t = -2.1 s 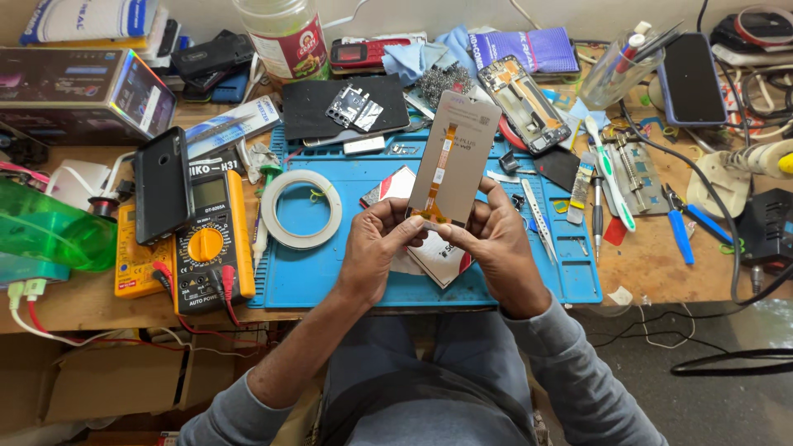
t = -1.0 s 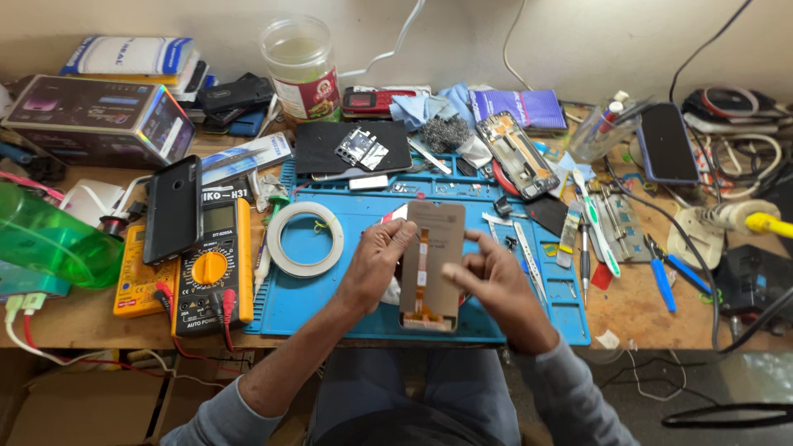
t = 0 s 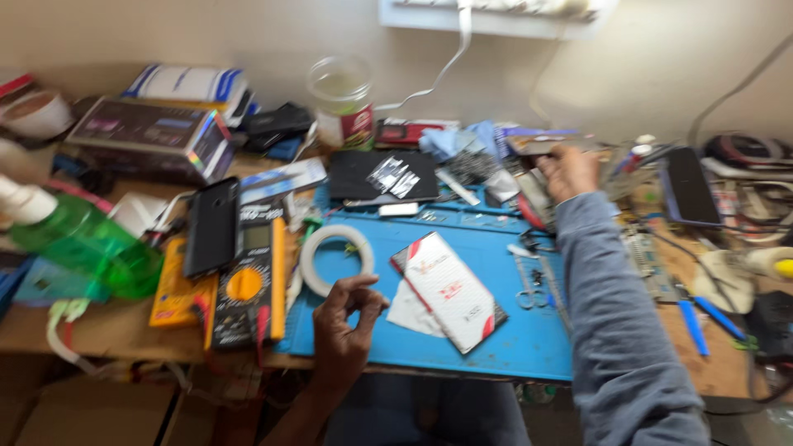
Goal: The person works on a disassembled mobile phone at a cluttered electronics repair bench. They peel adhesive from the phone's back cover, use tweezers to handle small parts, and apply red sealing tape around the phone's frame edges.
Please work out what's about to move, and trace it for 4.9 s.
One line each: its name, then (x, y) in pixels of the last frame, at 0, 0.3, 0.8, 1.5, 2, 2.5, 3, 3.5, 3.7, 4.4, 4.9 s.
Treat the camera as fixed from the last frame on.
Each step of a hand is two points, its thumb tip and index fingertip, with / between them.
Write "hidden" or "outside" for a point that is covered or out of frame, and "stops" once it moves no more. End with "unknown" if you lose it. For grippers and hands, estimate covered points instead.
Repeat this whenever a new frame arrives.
roll of silver-white tape: (336, 260) (336, 260) (332, 246) (340, 253) (359, 262) (373, 274) (383, 275) (387, 275) (392, 278) (400, 285) (404, 285)
white and red screen protector pack: (449, 291) (449, 291) (435, 268) (446, 276) (490, 289) stops
left hand: (380, 294)/(376, 278) (372, 290)/(361, 259) (333, 283)/(347, 265) (344, 284)/(350, 265) (325, 282)/(332, 261) (340, 297)/(345, 275) (357, 300)/(362, 279) (364, 306)/(367, 284) (385, 315)/(382, 293) (399, 331)/(396, 311) (398, 326)/(399, 306)
right hand: (557, 143)/(557, 137) (562, 145)/(567, 141) (449, 309)/(452, 248) (459, 302)/(457, 271) (406, 258)/(406, 250) (386, 255)/(392, 243) (384, 262)/(388, 259) (411, 255)/(410, 245) (411, 251)/(408, 244) (417, 261)/(412, 261) (444, 273)/(440, 273)

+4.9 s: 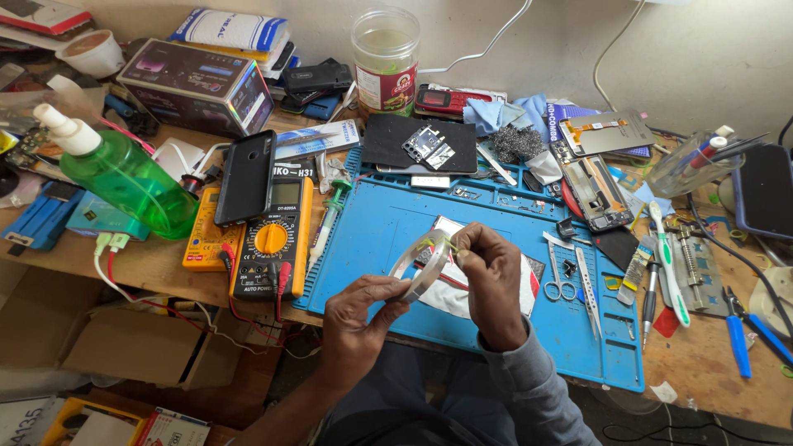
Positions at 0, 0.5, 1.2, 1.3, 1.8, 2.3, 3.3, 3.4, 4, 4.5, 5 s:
roll of silver-white tape: (419, 266) (419, 260) (417, 246) (418, 246) (426, 248) (435, 253) (437, 288) (436, 288) (436, 264) (440, 277) (443, 292)
left hand: (408, 307)/(410, 287) (402, 304)/(400, 282) (384, 251)/(397, 239) (383, 248)/(396, 238) (409, 239)/(414, 247) (420, 251)/(420, 240) (434, 262)/(435, 256) (435, 263)/(436, 257) (417, 240)/(412, 239) (417, 245)/(414, 242) (434, 257)/(437, 244)
right hand: (461, 258)/(458, 258) (467, 246)/(462, 236) (436, 271)/(423, 260) (435, 267)/(425, 253) (452, 262)/(447, 223) (462, 253)/(461, 238) (460, 251)/(457, 240) (462, 247)/(459, 234) (422, 299)/(425, 277) (515, 250)/(512, 234) (467, 241)/(458, 233)

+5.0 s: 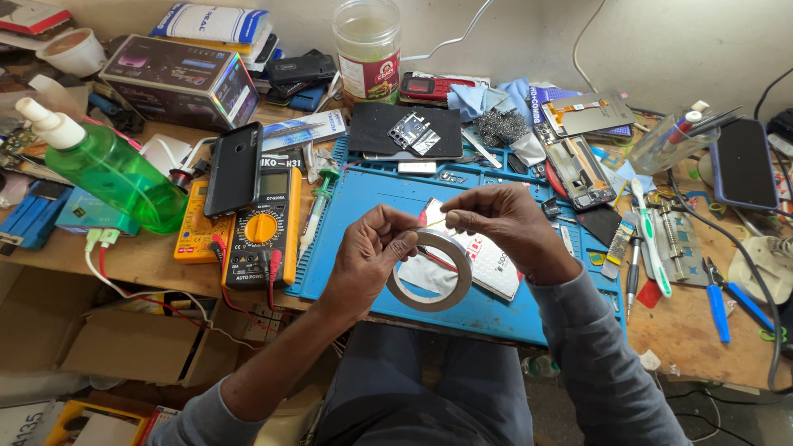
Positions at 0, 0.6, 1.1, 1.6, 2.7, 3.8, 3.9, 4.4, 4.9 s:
roll of silver-white tape: (429, 270) (429, 260) (443, 239) (435, 244) (420, 238) (414, 243) (412, 241) (426, 232) (447, 233)
left hand: (418, 237)/(421, 224) (412, 228)/(424, 214) (423, 249)/(419, 236) (432, 265)/(423, 247) (415, 257)/(415, 244) (415, 261)/(415, 254) (414, 255)/(413, 249) (410, 263)/(407, 270) (335, 232)/(341, 240)
right hand: (450, 219)/(442, 213) (423, 276)/(419, 259) (453, 271)/(458, 246) (460, 259)/(469, 243) (435, 264)/(442, 237) (425, 273)/(430, 245) (417, 280)/(427, 243) (424, 265)/(444, 233) (466, 252)/(479, 219)

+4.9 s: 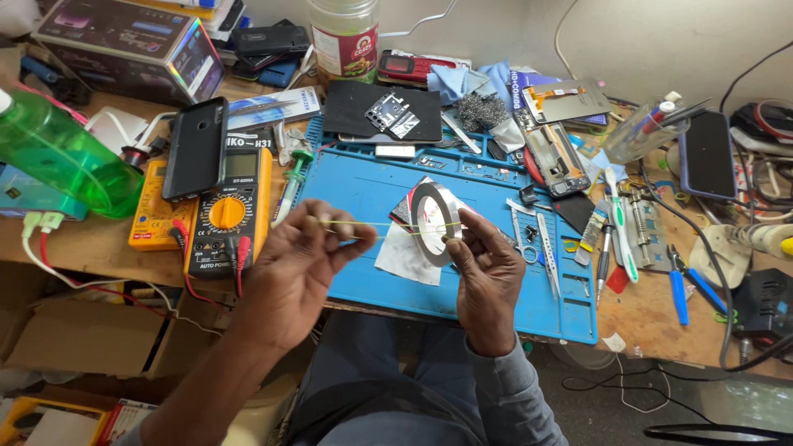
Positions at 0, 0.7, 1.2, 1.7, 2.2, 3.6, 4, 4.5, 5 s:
roll of silver-white tape: (435, 224) (427, 252) (428, 250) (427, 249) (407, 245) (426, 261) (429, 268) (434, 277) (435, 280)
left hand: (317, 223)/(324, 231) (405, 262)/(409, 257) (429, 253)/(449, 230) (429, 265)/(448, 237) (406, 230)/(405, 222) (424, 254)/(429, 232) (423, 248)/(430, 234) (433, 271)/(434, 254) (434, 276)/(432, 263)
right hand: (452, 243)/(466, 209) (479, 263)/(475, 224) (437, 262)/(443, 229) (423, 254)/(427, 240) (413, 253)/(425, 251) (465, 266)/(470, 225) (473, 240)/(459, 223) (461, 222)/(455, 232) (512, 196)/(499, 198)

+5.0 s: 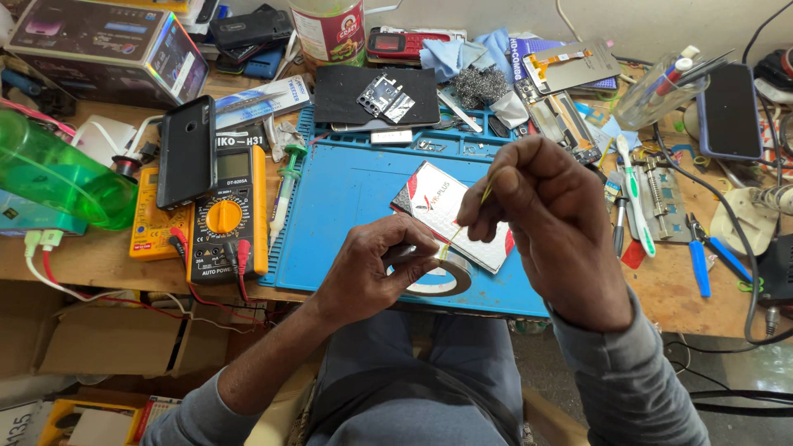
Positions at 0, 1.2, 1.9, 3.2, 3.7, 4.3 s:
roll of silver-white tape: (434, 271) (417, 245) (418, 230) (425, 233) (426, 234) (434, 231)
left hand: (434, 265)/(431, 251) (401, 206)/(396, 201) (391, 193)/(386, 199) (392, 196)/(406, 191) (401, 197)/(412, 189) (408, 199)/(413, 186)
right hand: (508, 177)/(495, 180) (426, 236)/(416, 236) (408, 212)/(412, 207) (447, 221)/(458, 186) (448, 225)/(456, 207) (417, 246)/(421, 244)

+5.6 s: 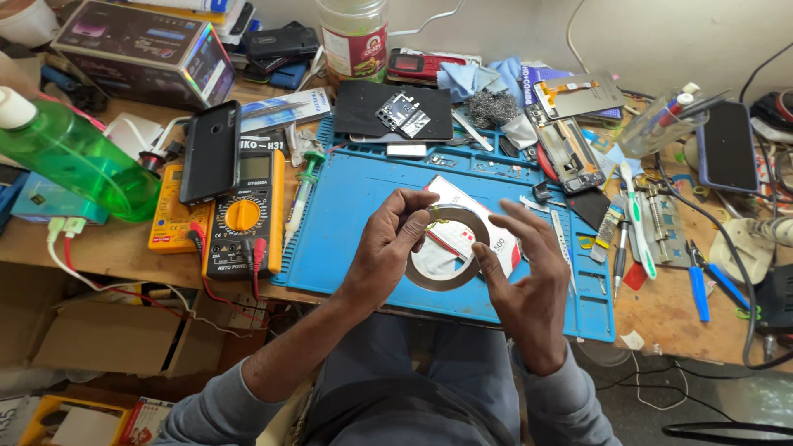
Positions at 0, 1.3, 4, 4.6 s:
roll of silver-white tape: (446, 247) (764, 148) hidden hidden
left hand: (429, 213)/(439, 201) (408, 262)/(394, 215) (421, 240)/(417, 213) (407, 258)/(404, 228)
right hand: (473, 250)/(487, 223) outside outside (627, 160)/(641, 136)

